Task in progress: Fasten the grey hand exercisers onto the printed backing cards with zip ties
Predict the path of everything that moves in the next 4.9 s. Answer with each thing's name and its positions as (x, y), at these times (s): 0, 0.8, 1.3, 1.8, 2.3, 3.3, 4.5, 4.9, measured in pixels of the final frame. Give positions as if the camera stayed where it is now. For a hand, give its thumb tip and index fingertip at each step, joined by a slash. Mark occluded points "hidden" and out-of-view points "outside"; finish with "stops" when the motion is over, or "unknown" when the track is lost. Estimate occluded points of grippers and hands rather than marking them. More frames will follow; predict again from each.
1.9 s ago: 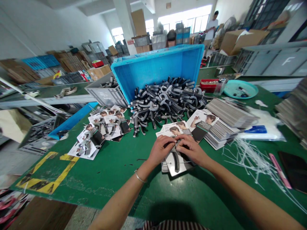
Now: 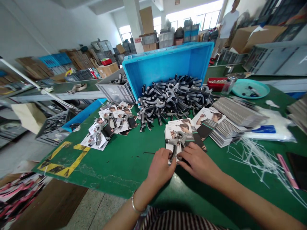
grey hand exerciser: (178, 144) (180, 144) (181, 143) (181, 143) (182, 141) (134, 121) (98, 125) (98, 125)
printed backing card: (179, 147) (182, 146) (183, 146) (183, 146) (182, 146) (136, 121) (98, 127) (98, 127)
white zip tie: hidden hidden hidden hidden hidden hidden (212, 158) (212, 150)
left hand: (174, 159)/(172, 157) (172, 154)/(174, 152) (177, 154)/(180, 153) (176, 153)/(178, 154) (177, 151)/(178, 155) (128, 132)/(124, 126) (170, 145)/(168, 138) (169, 146)/(168, 140)
right hand: (180, 161)/(180, 159) (180, 155)/(179, 155) (184, 154)/(184, 157) (180, 154)/(180, 153) (180, 153)/(181, 155) (235, 159)/(233, 156) (226, 156)/(225, 156) (219, 155)/(220, 156)

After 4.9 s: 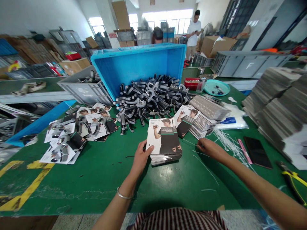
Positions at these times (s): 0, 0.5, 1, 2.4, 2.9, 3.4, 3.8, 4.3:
printed backing card: (164, 137) (164, 139) (163, 141) (149, 150) stops
white zip tie: (191, 143) (196, 139) (203, 140) (148, 144) (153, 144) (146, 144) stops
right hand: (198, 147)/(198, 148) (195, 142)/(194, 144) (203, 136)/(197, 136) (147, 144)/(146, 145) (149, 144)/(146, 144) (146, 146)/(145, 148) stops

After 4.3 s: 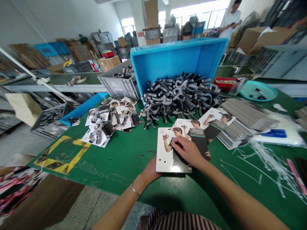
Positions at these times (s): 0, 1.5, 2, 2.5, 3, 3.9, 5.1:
printed backing card: (174, 150) (173, 148) (174, 148) (172, 147) (175, 147) (199, 158) (173, 156)
white zip tie: (173, 142) (173, 143) (175, 143) (177, 145) (182, 142) hidden hidden
white zip tie: hidden hidden hidden hidden hidden (259, 148) (169, 140)
right hand: (174, 144)/(173, 145) (179, 147)/(173, 146) (178, 147)/(174, 143) (173, 146)/(171, 142) (178, 144)/(177, 146) (268, 143)/(263, 144) (167, 141)/(166, 141)

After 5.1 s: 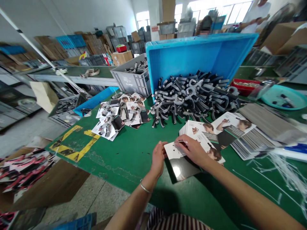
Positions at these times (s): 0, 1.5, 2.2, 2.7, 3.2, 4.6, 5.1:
printed backing card: (182, 160) (184, 161) (183, 161) (183, 161) (183, 161) (202, 148) (204, 149)
white zip tie: (179, 142) (175, 146) (175, 147) (174, 147) (175, 147) (186, 158) (192, 160)
left hand: (164, 142)/(169, 143) (176, 154)/(177, 152) (174, 154)/(173, 148) (174, 155)/(175, 150) (175, 154)/(173, 148) (185, 162)/(182, 164) (192, 162)/(189, 167)
right hand: (178, 143)/(176, 143) (179, 144)/(174, 146) (178, 148)/(174, 145) (178, 146)/(173, 146) (178, 146)/(173, 146) (219, 121)/(215, 120) (206, 107)/(207, 108)

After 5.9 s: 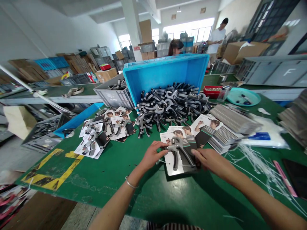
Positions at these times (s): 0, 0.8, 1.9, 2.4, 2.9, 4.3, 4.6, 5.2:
printed backing card: (181, 157) (181, 161) (181, 162) (182, 162) (182, 162) (181, 164) (181, 164) (175, 152)
grey hand exerciser: (179, 151) (180, 157) (180, 159) (181, 158) (181, 158) (180, 159) (180, 160) (176, 145)
white zip tie: (166, 162) (168, 167) (169, 167) (168, 168) (168, 168) (170, 168) (169, 168) hidden
left hand: (168, 152)/(170, 147) (178, 145)/(180, 146) (177, 148)/(179, 148) unknown
right hand: (192, 149)/(196, 160) (180, 146)/(180, 149) (177, 152)/(180, 156) (177, 152)/(181, 156) (176, 151)/(180, 155) (180, 152)/(181, 156) (181, 151)/(179, 152) (180, 148)/(179, 145)

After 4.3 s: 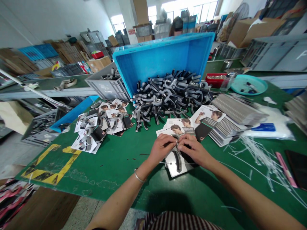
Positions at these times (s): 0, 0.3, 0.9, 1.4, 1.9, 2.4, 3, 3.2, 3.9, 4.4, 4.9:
printed backing card: (180, 158) (179, 159) (174, 146) (175, 145) (175, 146) (175, 148) (174, 148) (173, 148) (172, 148) (173, 147) (144, 128)
grey hand exerciser: (179, 154) (179, 154) (174, 139) (172, 144) (171, 145) (174, 144) (174, 146) (173, 145) (173, 145) (172, 145) (142, 130)
white zip tie: (167, 163) (167, 163) hidden hidden (168, 156) (170, 157) (174, 159) (174, 158) hidden hidden hidden
left hand: (177, 144)/(178, 144) (176, 141)/(176, 143) (181, 151)/(181, 154) (169, 160)/(167, 154) (164, 158)/(162, 152) (167, 159)/(170, 157) (172, 159)/(174, 160) (171, 159)/(174, 160) (171, 159)/(171, 163) (176, 165)/(169, 152) (134, 142)/(132, 137)
right hand: (178, 146)/(180, 150) (179, 145)/(177, 146) (179, 141)/(178, 139) (176, 160)/(175, 158) (171, 159)/(172, 160) (174, 158)/(173, 159) (178, 159)/(179, 161) (178, 158)/(179, 160) (174, 161)/(174, 160) (173, 159)/(172, 161) (225, 165)/(225, 162)

